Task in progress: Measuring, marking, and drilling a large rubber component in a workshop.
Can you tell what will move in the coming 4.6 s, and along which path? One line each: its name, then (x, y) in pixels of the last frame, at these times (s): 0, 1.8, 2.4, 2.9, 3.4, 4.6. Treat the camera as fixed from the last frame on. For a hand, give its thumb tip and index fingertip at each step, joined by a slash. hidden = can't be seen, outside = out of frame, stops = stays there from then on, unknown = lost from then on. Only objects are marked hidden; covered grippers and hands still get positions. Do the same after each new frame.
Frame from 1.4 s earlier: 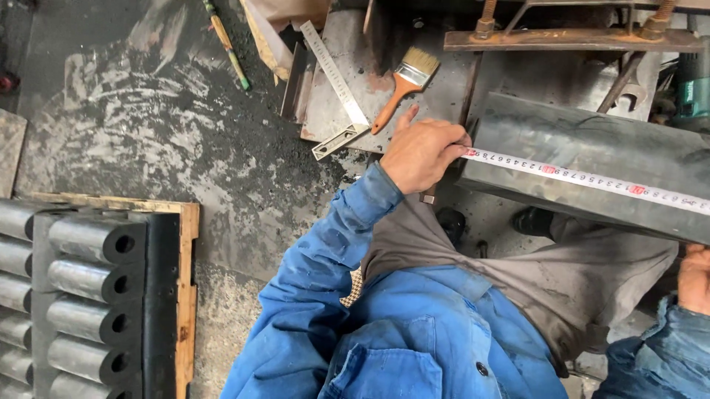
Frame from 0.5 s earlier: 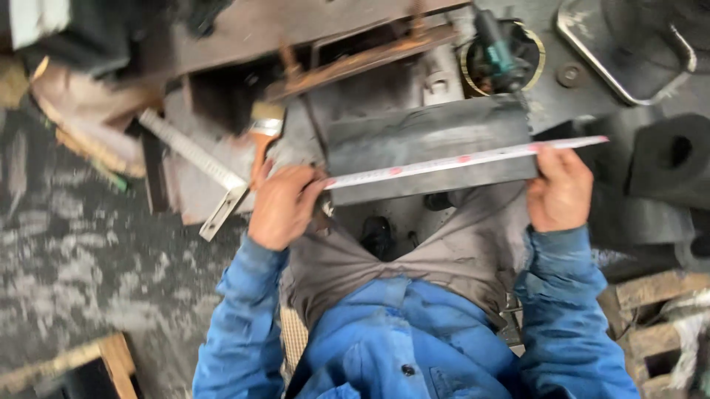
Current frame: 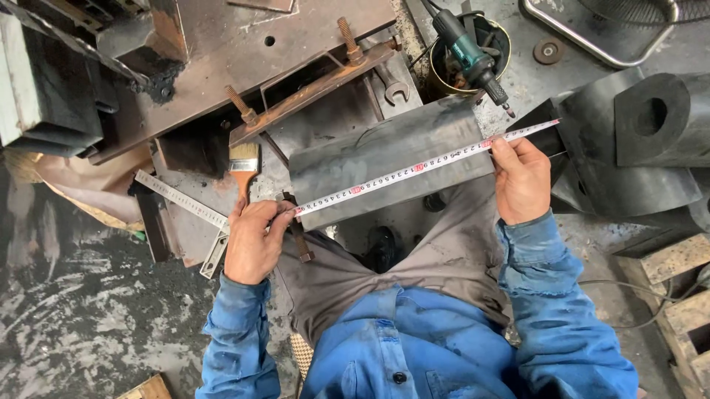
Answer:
large black rubber block: (390, 162) (365, 172) (409, 153) (399, 162) (395, 159) (396, 184)
white measuring tape strip: (427, 166) (374, 183) (421, 163) (361, 180) (441, 197) (281, 106)
left hand: (289, 213)/(288, 211) (295, 209)/(295, 205) (296, 213)/(292, 208) (288, 233)/(288, 231) (338, 259)/(298, 206) (326, 234)/(323, 221)

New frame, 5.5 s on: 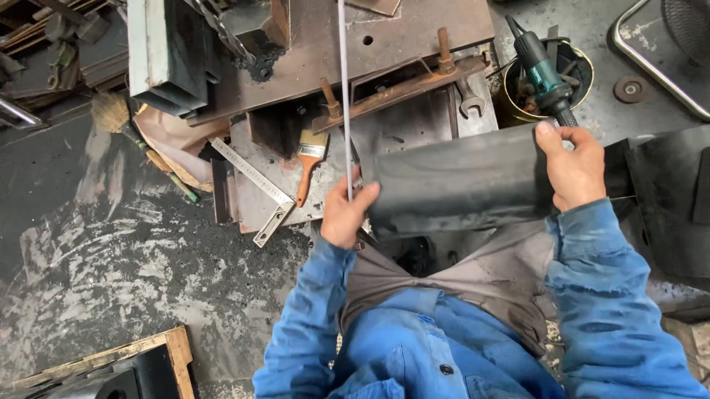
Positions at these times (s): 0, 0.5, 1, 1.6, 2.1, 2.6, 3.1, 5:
large black rubber block: (460, 183) (453, 179) (458, 178) (452, 175) (454, 171) (453, 172) (456, 173) (481, 174)
white measuring tape strip: (345, 94) (396, 97) (477, 149) (466, 148) (469, 145) (491, 148) (492, 150) (221, 199)
metal try square: (261, 183) (261, 183) (261, 183) (261, 183) (261, 183) (261, 183) (261, 183) (241, 181)
left hand: (377, 189)/(362, 170) (324, 184)/(339, 176) (345, 171)/(346, 166) (347, 162)/(349, 159) (348, 161)/(349, 158) (353, 160)/(356, 159) (350, 161)/(353, 158) (268, 227)/(259, 214)
right hand: (542, 130)/(550, 135) (537, 142)/(547, 142) (563, 140)/(562, 136) (561, 143)/(552, 144) (554, 138)/(545, 142) (573, 148)/(563, 145) (567, 148)/(558, 144) (570, 177)/(562, 165)

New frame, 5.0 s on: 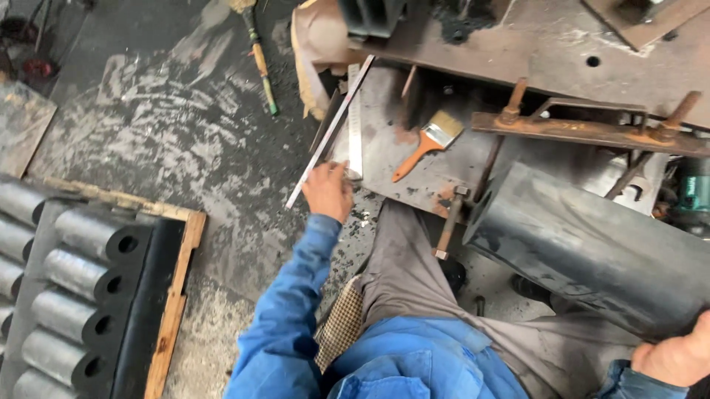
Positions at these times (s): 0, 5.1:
white measuring tape strip: (330, 131) (293, 220)
left hand: (354, 181)/(353, 164) (232, 354)/(228, 347)

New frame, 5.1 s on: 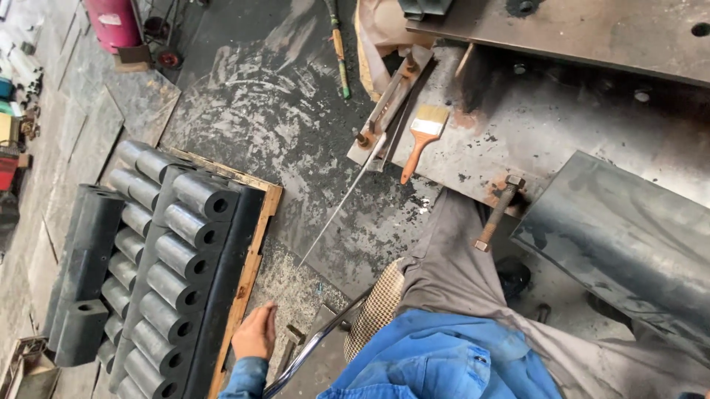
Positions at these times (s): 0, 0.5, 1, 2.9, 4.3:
large black rubber block: hidden hidden (674, 274) (701, 225) (701, 237)
white measuring tape strip: (342, 202) (401, 133) (415, 111) stops
paintbrush with orange handle: (423, 137) (423, 137) (423, 137) (483, 140) (498, 78)
left hand: (279, 308)/(277, 302) (371, 221)/(369, 213) (415, 205)/(404, 185) (469, 165)/(466, 152) (514, 77)/(505, 70)

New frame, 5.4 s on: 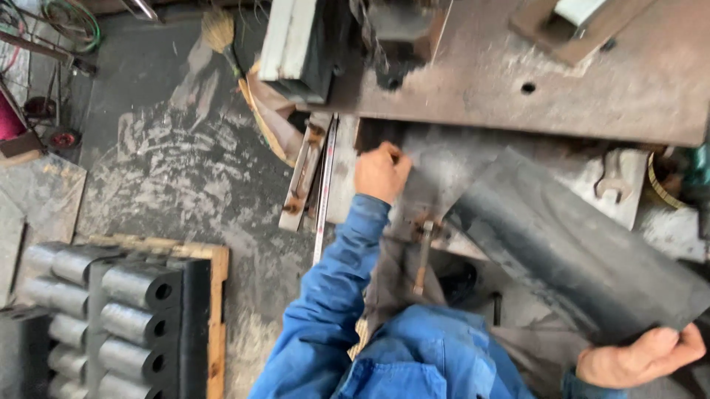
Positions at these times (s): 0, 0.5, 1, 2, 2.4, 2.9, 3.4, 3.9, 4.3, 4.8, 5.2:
large black rubber block: (577, 249) (569, 243) (575, 253) (591, 246) (553, 219) (475, 159) (464, 144) (455, 143) (458, 149) (469, 161) (469, 161)
paintbrush with orange handle: (393, 153) (377, 160) (374, 178) (351, 167) stops
block of square steel tubes: (300, 47) (300, 47) (300, 47) (300, 47) (300, 47) (300, 47) (300, 47) (309, 2) (260, 183) (598, 301) (559, 247)
left hand: (404, 151)/(395, 148) (394, 163)/(389, 158) (391, 196)/(387, 191) (458, 218)/(448, 192) (445, 190)/(430, 167) (397, 166)/(354, 137) (384, 149)/(356, 132) (332, 21)/outside (265, 224)/(218, 178) (501, 307)/(560, 273) (486, 245)/(532, 215)
right hand: (664, 335)/(674, 320) (666, 332)/(683, 303) (673, 339)/(689, 307) (690, 322)/(689, 316) (647, 270)/(648, 270) (588, 161)/(586, 145) (590, 131)/(602, 105) (571, 123)/(572, 114) (565, 127)/(570, 114) (661, 332)/(679, 292) (584, 279)/(632, 257)

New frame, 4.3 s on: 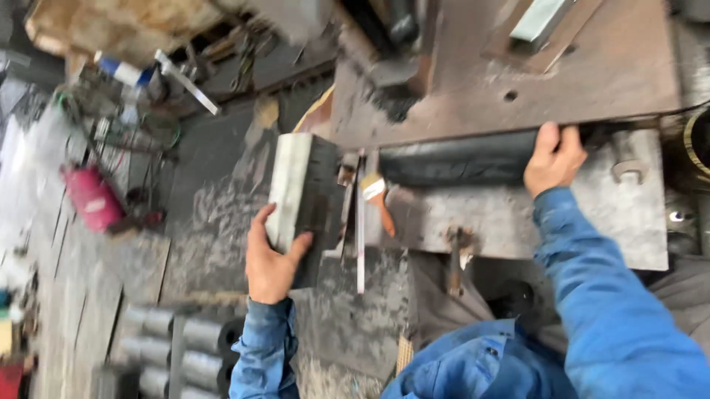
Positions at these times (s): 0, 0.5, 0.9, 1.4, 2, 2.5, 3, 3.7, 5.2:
large black rubber block: (457, 160) (469, 168) stops
block of square steel tubes: (302, 199) (596, 260) (567, 229) (479, 208) (475, 211) (474, 209) (476, 210) (474, 212) (466, 207)
large open-end wrench: (625, 158) (625, 158) (625, 158) (625, 158) (625, 158) (625, 158) (625, 158) (625, 158) outside
left hand: (309, 236)/(273, 205) (518, 286)/(556, 240) (506, 243)/(537, 205) (428, 237)/(408, 217) (478, 299)/(467, 294) (460, 292)/(478, 297) (475, 298)/(473, 301) (471, 294)/(484, 303) (467, 291)/(473, 302)
right hand: (550, 128)/(554, 117) (678, 288)/(692, 249) (609, 260)/(650, 231) (527, 230)/(555, 205) (526, 231)/(550, 206) (526, 233)/(550, 207) (528, 234)/(555, 209) (537, 240)/(559, 210) outside

